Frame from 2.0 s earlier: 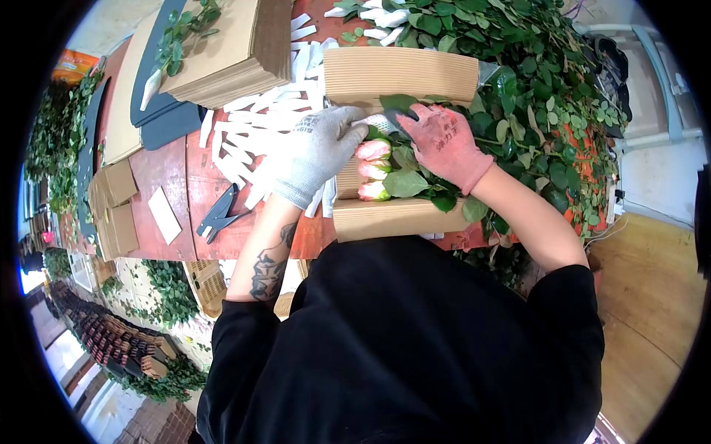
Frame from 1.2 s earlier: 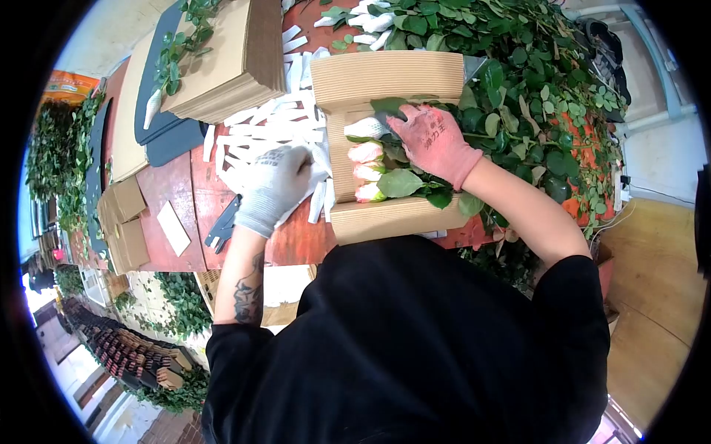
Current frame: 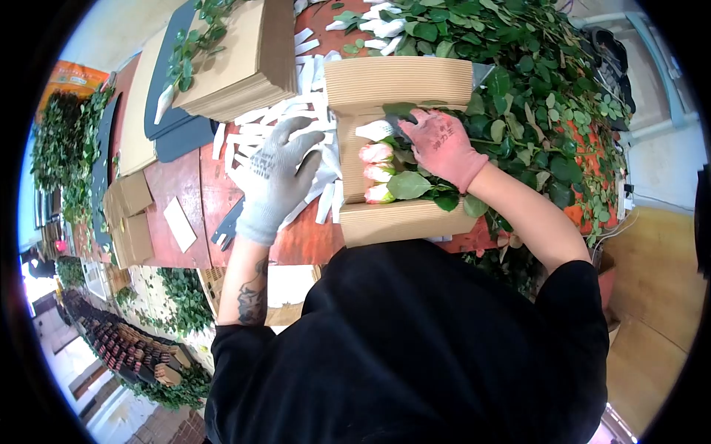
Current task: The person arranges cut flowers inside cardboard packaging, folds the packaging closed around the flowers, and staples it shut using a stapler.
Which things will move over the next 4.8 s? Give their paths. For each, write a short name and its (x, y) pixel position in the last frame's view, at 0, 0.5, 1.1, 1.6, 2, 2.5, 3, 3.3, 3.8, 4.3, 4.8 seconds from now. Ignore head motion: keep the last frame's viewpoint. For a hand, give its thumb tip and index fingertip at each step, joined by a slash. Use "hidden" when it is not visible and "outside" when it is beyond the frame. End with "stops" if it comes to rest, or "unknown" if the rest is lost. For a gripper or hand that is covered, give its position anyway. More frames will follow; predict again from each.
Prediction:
pink rose with leafy stem: hidden hidden hidden hidden hidden hidden hidden outside (632, 39) hidden (426, 127)
white mesh bud sleeve: hidden hidden hidden hidden hidden hidden hidden outside (396, 3) (388, 55) (377, 133)
left hand: (316, 153)/(322, 138) (359, 136)/(356, 133) (357, 136)/(348, 134) (359, 170)/(358, 138) (390, 172)/(379, 128) (390, 170)/(379, 127) (391, 172)/(381, 127) (391, 169)/(379, 124) (391, 169)/(384, 126) (386, 180)/(387, 132) (382, 185)/(378, 148)
right hand: (418, 142)/(401, 124) (418, 140)/(402, 121) (419, 140)/(402, 119) (410, 141)/(395, 127) (449, 51)/(438, 34) (443, 26)/(427, 5) outside outside unknown

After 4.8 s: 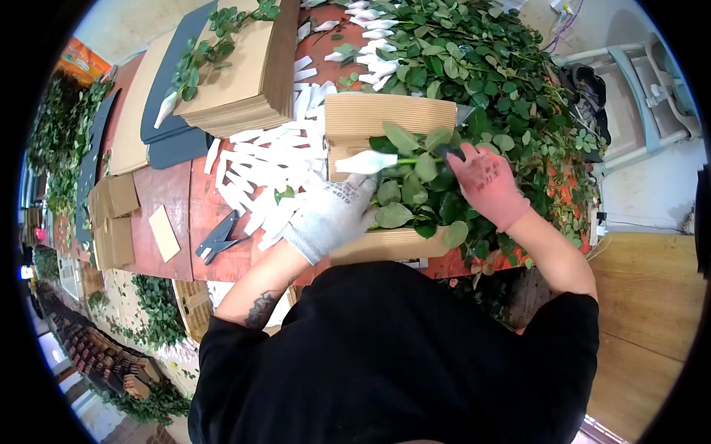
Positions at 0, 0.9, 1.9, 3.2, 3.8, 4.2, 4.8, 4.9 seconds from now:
pink rose with leafy stem: (411, 161) (382, 148) (374, 146) (383, 144) stops
pink rose with leafy stem: (390, 167) (390, 167) (390, 167) (381, 164) (380, 164) (378, 164) (369, 162) (369, 162)
white mesh bud sleeve: (367, 163) (358, 149) hidden hidden hidden hidden hidden hidden
left hand: (368, 211)/(366, 177) (364, 198)/(369, 173) (281, 185)/(301, 159) (363, 188)/(369, 180) (366, 203)/(367, 183) (362, 200)/(368, 179) (367, 255)/(368, 228) (366, 256)/(368, 228)
right hand: (464, 178)/(451, 159) (397, 160)/(384, 147) (395, 163)/(379, 149) (394, 209)/(391, 199) (391, 220)/(394, 206) (383, 217)/(387, 206) (388, 211)/(383, 196) (386, 209)/(384, 197)

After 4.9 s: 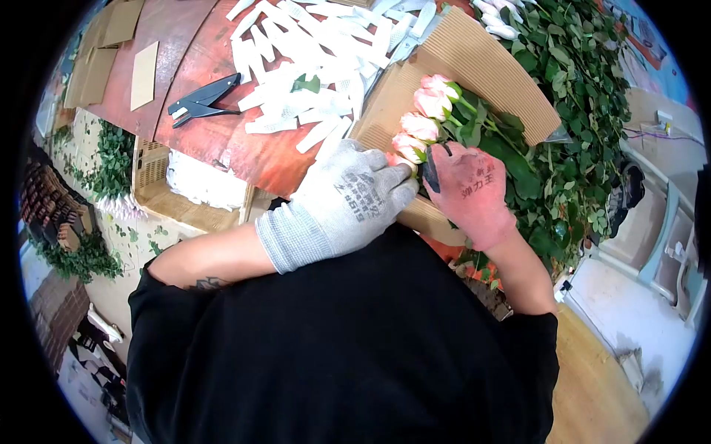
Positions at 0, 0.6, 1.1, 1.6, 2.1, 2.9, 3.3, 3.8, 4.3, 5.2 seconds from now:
corrugated cardboard flower wrapper: (448, 122) (448, 122) (448, 122) (448, 122) (448, 122) (448, 122) (448, 122) (448, 122) (448, 122) (434, 167)
small rectangular cardboard insert: (144, 75) (144, 75) (144, 75) (144, 75) (144, 75) (144, 75) (145, 72) (472, 146) (443, 138) hidden
left hand: (384, 217)/(406, 186) (412, 205)/(430, 152) (428, 196)/(438, 132) (431, 167)/(437, 120) (429, 81)/(426, 74) (358, 45)/(361, 30) (145, 74)/(132, 81) (419, 126)/(426, 91) (435, 169)/(465, 137) (442, 161)/(467, 124)
right hand: (431, 172)/(439, 159) (455, 147)/(465, 123) (458, 132)/(463, 112) (461, 118)/(475, 112) (459, 122)/(474, 112) (457, 128)/(471, 105) (505, 164)/(522, 120) (496, 173)/(490, 143) (457, 161)/(464, 158) (472, 176)/(481, 153)

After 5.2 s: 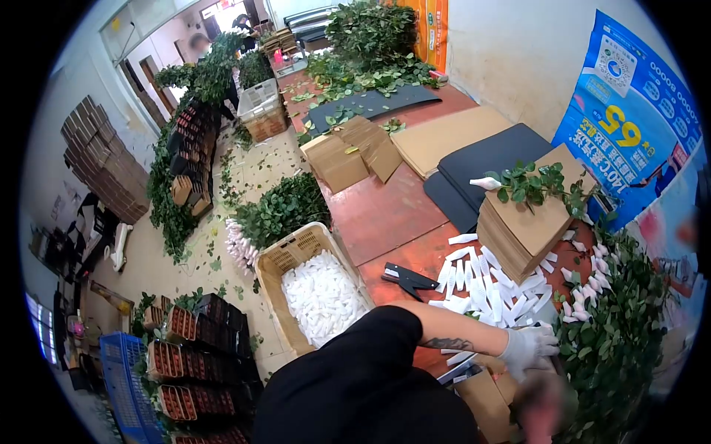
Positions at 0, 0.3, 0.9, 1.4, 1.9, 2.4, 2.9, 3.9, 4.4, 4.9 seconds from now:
black plier stapler: (409, 279) (409, 279) (409, 279) (409, 279) (409, 279) (409, 279) (415, 264) (487, 345) (499, 342) (479, 326)
corrugated cardboard flower wrapper: (509, 391) (506, 394) (520, 381) (522, 378) stops
left hand: (521, 382)/(540, 366) (504, 389)/(541, 367) (525, 369)/(533, 370) (534, 366)/(539, 362) (534, 368)/(540, 358) (529, 360)/(532, 352) (422, 309)/(429, 289) (469, 359)/(481, 344) (485, 350)/(498, 338) (470, 332)/(472, 330)
right hand: (526, 402)/(538, 390) (502, 406)/(523, 386) (553, 409)/(552, 386) (545, 396)/(560, 384) (529, 386)/(546, 373) (510, 382)/(523, 377) (513, 370)/(536, 360) (524, 363)/(541, 358) (524, 363)/(541, 357) (494, 371)/(519, 347)

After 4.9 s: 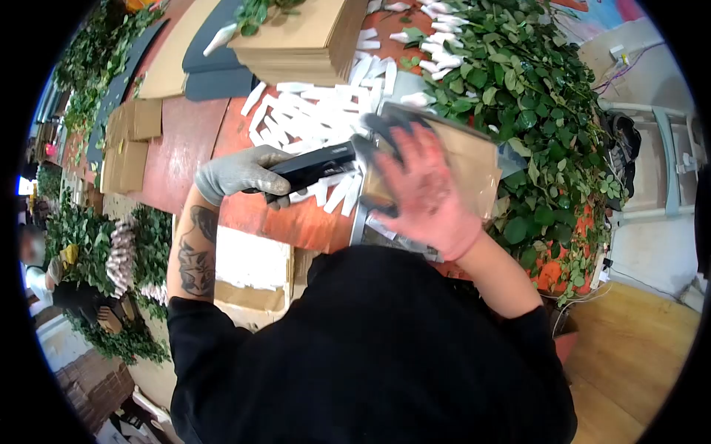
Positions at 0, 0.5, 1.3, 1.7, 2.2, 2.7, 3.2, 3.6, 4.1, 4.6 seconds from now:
black plier stapler: (314, 166) (296, 136) (341, 93) (295, 169) (316, 174) (408, 156) (548, 186) (522, 188) (521, 183) (511, 186)
corrugated cardboard flower wrapper: (435, 164) (435, 164) (424, 163) (418, 162) (415, 158) (452, 154) (441, 165) stops
left hand: (291, 191)/(311, 177) (281, 138)/(272, 102) (355, 97)/(343, 72) (311, 182)/(290, 141) (330, 177)/(315, 154) (435, 227)/(462, 212) (454, 160)/(441, 147) (452, 153)/(442, 145) stops
right hand: (370, 201)/(373, 151) (380, 193)/(385, 135) (410, 159)/(418, 143) (412, 156)/(421, 140) (408, 154)/(417, 141) (431, 227)/(409, 189) (555, 229)/(560, 184) (544, 213)/(536, 177) (538, 210)/(522, 178) (534, 214)/(536, 188)

